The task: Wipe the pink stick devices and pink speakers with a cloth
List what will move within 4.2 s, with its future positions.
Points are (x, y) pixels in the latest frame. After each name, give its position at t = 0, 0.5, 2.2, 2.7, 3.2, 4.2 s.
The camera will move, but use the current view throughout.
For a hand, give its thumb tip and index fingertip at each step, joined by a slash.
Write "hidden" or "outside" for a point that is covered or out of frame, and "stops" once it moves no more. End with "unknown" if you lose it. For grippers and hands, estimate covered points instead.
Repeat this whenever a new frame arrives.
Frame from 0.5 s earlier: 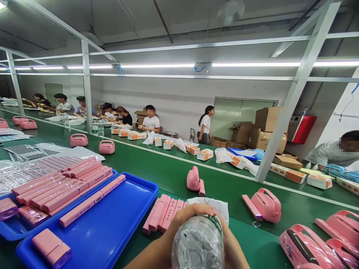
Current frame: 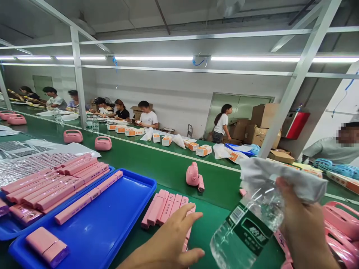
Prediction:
white cloth: (237, 197) (262, 193) (191, 247) hidden hidden (225, 239)
clear bottle with green label: (226, 228) (253, 220) (256, 215) stops
pink speaker with handle: hidden (180, 258) (177, 262) (182, 260) (174, 257) outside
left hand: (198, 261)/(201, 217) outside/(192, 242) (181, 234)/(189, 229) (165, 221)/(181, 219) (167, 220)/(181, 219) outside/(205, 248)

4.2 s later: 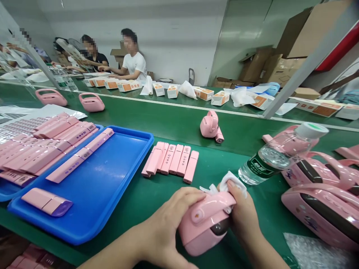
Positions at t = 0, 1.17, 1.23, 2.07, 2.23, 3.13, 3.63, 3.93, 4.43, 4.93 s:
white cloth: (231, 183) (185, 207) (192, 206) (200, 202) (216, 203) (198, 208) (192, 210) (217, 198) (224, 217) (224, 219)
pink speaker with handle: (205, 220) (168, 192) (167, 187) (168, 179) (176, 187) (173, 189) (171, 188) (179, 189) (185, 196) (184, 198)
left hand: outside/(209, 199) (183, 201)/(179, 169) (181, 201)/(179, 168) (145, 168)/(164, 159) (149, 172)/(170, 160) (159, 174)/(179, 166) (160, 175)/(180, 166) (159, 173)/(176, 163) (168, 177)/(184, 169) (172, 178)/(181, 165)
right hand: (225, 181)/(224, 195) (190, 246)/(183, 220) (196, 234)/(191, 207) (195, 230)/(196, 188) (203, 215)/(210, 180) (200, 241)/(198, 197) (197, 244)/(195, 201) (217, 208)/(206, 183) (211, 213)/(208, 189) (209, 217)/(206, 188)

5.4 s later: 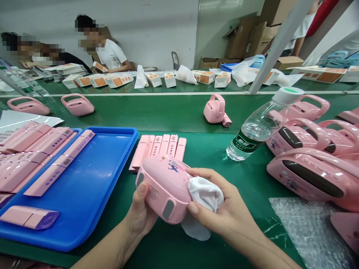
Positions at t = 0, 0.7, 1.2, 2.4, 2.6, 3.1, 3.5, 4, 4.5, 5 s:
white cloth: (204, 202) (203, 204) (220, 203) (207, 215) (207, 214) (207, 215) (209, 217) (212, 219) stops
pink speaker with handle: (165, 188) (162, 188) (161, 186) (157, 181) (157, 181) (158, 181) (157, 181) (150, 182) stops
left hand: (148, 176)/(163, 155) (144, 185)/(159, 157) (136, 183)/(151, 159) (145, 190)/(145, 160) (146, 191)/(149, 161) (145, 194)/(149, 161) (144, 195)/(143, 161) (125, 192)/(129, 161) (125, 196)/(133, 162) (124, 194)/(133, 162)
right hand: (186, 205)/(186, 176) (190, 212)/(185, 178) (206, 198)/(204, 200) (197, 196)/(190, 198) (199, 194)/(191, 196) (200, 194)/(193, 199) (202, 189)/(197, 195) (205, 184)/(199, 187) (204, 185)/(197, 186) (206, 189)/(199, 193)

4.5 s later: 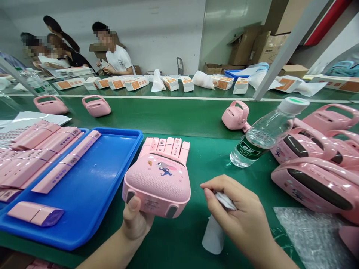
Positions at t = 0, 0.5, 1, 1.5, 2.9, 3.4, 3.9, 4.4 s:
white cloth: (218, 223) (217, 224) (218, 225) (216, 225) (224, 232) (218, 231) (208, 220) (213, 202)
pink speaker with handle: (158, 185) (157, 185) (157, 184) (154, 188) (154, 183) (154, 183) (155, 183) (176, 195)
left hand: (133, 196)/(141, 164) (133, 195)/(140, 164) (133, 194)/(137, 162) (120, 191)/(126, 166) (125, 174)/(136, 157) (124, 178)/(132, 158) (126, 176)/(135, 157) (158, 193)/(166, 163)
right hand: (209, 190)/(202, 190) (211, 194)/(204, 198) (206, 192)/(199, 194) (203, 193)/(196, 195) (200, 189)/(206, 206) (201, 195)/(207, 209) (198, 191)/(192, 181) (226, 187)/(210, 157)

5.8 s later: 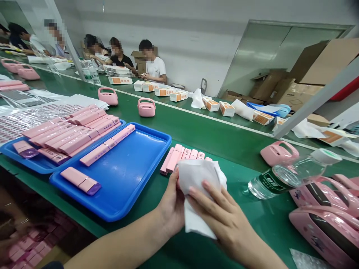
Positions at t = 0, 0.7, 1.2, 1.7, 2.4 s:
white cloth: (199, 193) (213, 191) (219, 215) (236, 196) (217, 200)
pink speaker with handle: (188, 188) (192, 181) (202, 187) (222, 221) (203, 198)
left hand: (182, 167)/(204, 171) (187, 172)/(203, 172) (188, 171)/(204, 174) (228, 261)/(217, 185) (204, 185)/(211, 190)
right hand: (204, 219)/(193, 197) (209, 223)/(202, 196) (227, 194)/(211, 188) (225, 193)/(214, 186) (209, 224)/(203, 199)

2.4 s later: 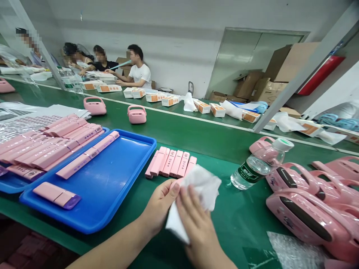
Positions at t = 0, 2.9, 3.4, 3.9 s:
white cloth: (195, 196) (210, 194) (228, 189) (227, 187)
pink speaker with handle: (182, 196) (217, 133) stops
pink stick device: (158, 162) (172, 168) (213, 192) hidden
left hand: (181, 184)/(189, 187) (176, 165)/(173, 164) (211, 214)/(210, 191) unknown
right hand: (189, 220)/(180, 197) (219, 178)/(207, 181) (231, 185)/(217, 176) (217, 205)/(218, 185)

